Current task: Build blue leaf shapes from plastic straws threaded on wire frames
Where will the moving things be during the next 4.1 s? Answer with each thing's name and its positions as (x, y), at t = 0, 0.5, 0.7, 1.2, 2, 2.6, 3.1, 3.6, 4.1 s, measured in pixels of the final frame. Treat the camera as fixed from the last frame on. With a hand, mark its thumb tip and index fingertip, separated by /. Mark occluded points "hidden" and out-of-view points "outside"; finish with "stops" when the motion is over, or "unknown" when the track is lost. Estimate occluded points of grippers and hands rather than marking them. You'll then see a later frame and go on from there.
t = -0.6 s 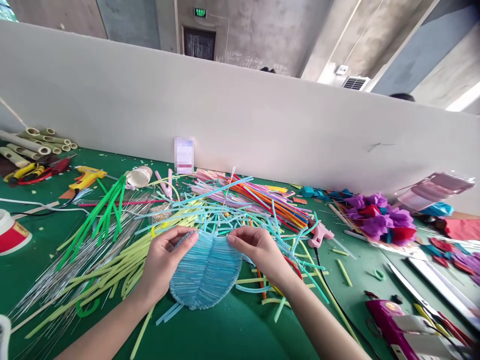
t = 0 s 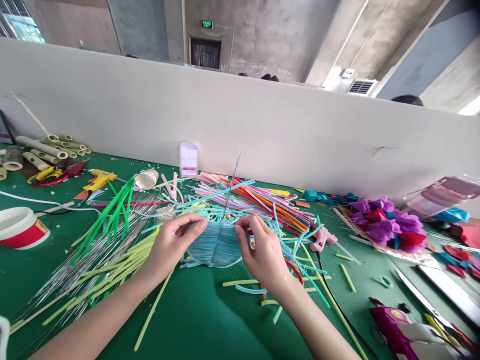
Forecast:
blue pipe-cleaner leaf on wire stem: (217, 243) (236, 247) (232, 239) (233, 246) (233, 251) (234, 254) (237, 251) (237, 252) (237, 246)
left hand: (208, 222)/(207, 226) (232, 218)/(230, 222) (233, 206)/(234, 211) (231, 219)/(227, 223) (235, 223)/(234, 227) (234, 230)/(233, 232) (243, 233)/(236, 233) (247, 240)/(243, 236) (244, 241)/(240, 232)
right hand: (240, 227)/(237, 232) (246, 222)/(245, 226) (250, 220)/(248, 226) (246, 222)/(244, 228) (247, 224)/(243, 227) (241, 222)/(240, 230) (242, 221)/(240, 227) (242, 223)/(240, 231) (247, 215)/(244, 221)

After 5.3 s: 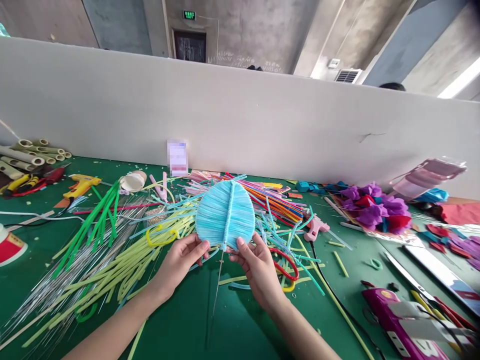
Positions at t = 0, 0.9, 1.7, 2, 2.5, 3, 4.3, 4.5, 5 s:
blue pipe-cleaner leaf on wire stem: (226, 215) (226, 225) (225, 228) (242, 223) (257, 229) (248, 233) (263, 212) (241, 232) (232, 255)
long light blue pipe cleaner: hidden hidden hidden hidden hidden hidden (215, 204) (211, 210) (215, 288)
short light blue pipe cleaner: hidden hidden hidden hidden hidden hidden (220, 199) (198, 184) (197, 210)
left hand: (211, 241)/(210, 250) (210, 243)/(203, 260) (205, 241)/(195, 253) (200, 240)/(197, 254) (187, 237)/(195, 233) (205, 251)/(204, 246) (219, 198)/(221, 196) (201, 183)/(198, 184) (201, 210)/(196, 211)
right hand: (239, 238)/(238, 232) (252, 232)/(243, 233) (250, 234)/(242, 236) (265, 229)/(260, 228) (285, 223)/(279, 219) (271, 226)/(270, 219) (292, 222)/(281, 219) (265, 228)/(258, 228) (253, 240)/(264, 259)

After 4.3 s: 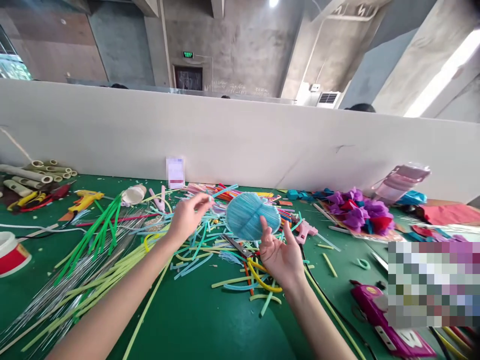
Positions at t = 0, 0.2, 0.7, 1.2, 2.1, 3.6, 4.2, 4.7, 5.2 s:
blue pipe-cleaner leaf on wire stem: (252, 216) (233, 236) (224, 257) (204, 267) (209, 272) (212, 284) (214, 253) (213, 248) (216, 243)
long light blue pipe cleaner: (204, 203) (197, 202) (201, 258) (155, 312) stops
short light blue pipe cleaner: (212, 205) (192, 191) (191, 213) (210, 235) (215, 238) (215, 245) (225, 234) (221, 220) (221, 219)
left hand: (212, 204)/(213, 203) (194, 189)/(192, 191) (194, 211)/(190, 214) (201, 234)/(198, 237) (206, 242)/(199, 236) (214, 250)/(209, 242) (209, 233)/(205, 231) (219, 221)/(214, 225) (220, 223)/(217, 222)
right hand: (278, 224)/(267, 221) (254, 231)/(248, 231) (243, 241)/(253, 259) (229, 256)/(229, 264) (240, 245)/(235, 245) (221, 248)/(217, 251) (221, 237)/(216, 235) (221, 224)/(220, 222) (224, 224)/(223, 221)

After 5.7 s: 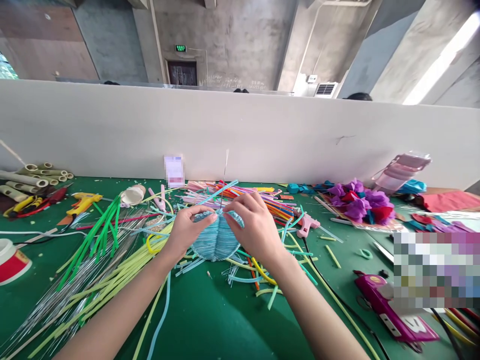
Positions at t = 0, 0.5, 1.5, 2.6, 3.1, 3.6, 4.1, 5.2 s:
short light blue pipe cleaner: (220, 212) (220, 215) (220, 221) (216, 226) (218, 223) (218, 223) hidden hidden
left hand: (218, 215)/(216, 213) (221, 219)/(222, 216) (216, 220)/(215, 218) (213, 227)/(214, 224) (214, 225)/(205, 225) (219, 225)/(218, 218) (218, 227)/(219, 219) (225, 228)/(230, 213)
right hand: (227, 213)/(224, 210) (223, 214)/(222, 217) (236, 222)/(239, 210) (221, 227)/(218, 219) (221, 228)/(221, 225) (223, 229)/(223, 228) (222, 230)/(224, 231) (229, 231)/(225, 228)

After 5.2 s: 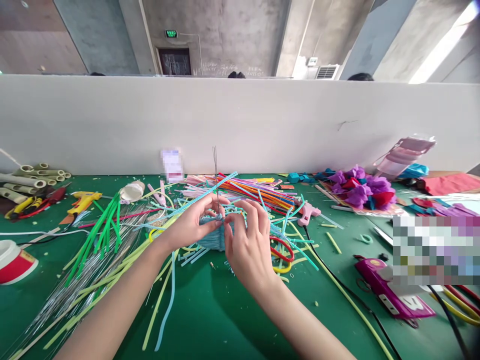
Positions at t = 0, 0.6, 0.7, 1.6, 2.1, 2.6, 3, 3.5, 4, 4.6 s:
blue pipe-cleaner leaf on wire stem: (215, 232) (226, 233) (227, 232) (220, 229) (220, 234) (216, 287) (216, 297) (216, 292) (216, 300) (215, 304)
left hand: (225, 220)/(230, 205) (231, 220)/(235, 214) (229, 218)/(232, 212) (211, 206)/(215, 208) (212, 210)/(214, 211) (210, 240)/(210, 244) (214, 252)/(215, 257) (210, 251)/(211, 245) (212, 252)/(216, 255) (211, 257)/(216, 254)
right hand: (230, 223)/(225, 220) (242, 224)/(235, 222) (243, 223)/(236, 221) (235, 212)/(231, 210) (229, 206)/(229, 209) (226, 241)/(224, 244) (225, 250)/(218, 258) (226, 250)/(222, 247) (221, 252)/(217, 257) (221, 256)/(219, 260)

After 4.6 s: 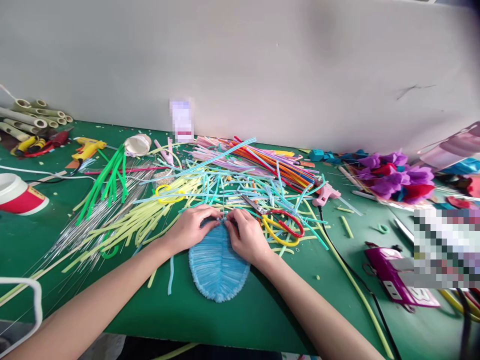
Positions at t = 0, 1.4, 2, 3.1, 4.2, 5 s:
blue pipe-cleaner leaf on wire stem: (219, 262) (219, 263) (219, 263) (220, 263) (219, 248) (218, 251)
left hand: (219, 221)/(224, 220) (220, 221)/(221, 223) (220, 221)/(224, 218) (222, 218)/(226, 218) (218, 209)/(219, 211) (226, 214)/(224, 203)
right hand: (229, 222)/(227, 225) (229, 222)/(225, 223) (224, 226)/(220, 221) (226, 218)/(221, 218) (238, 207)/(238, 212) (233, 211)/(235, 220)

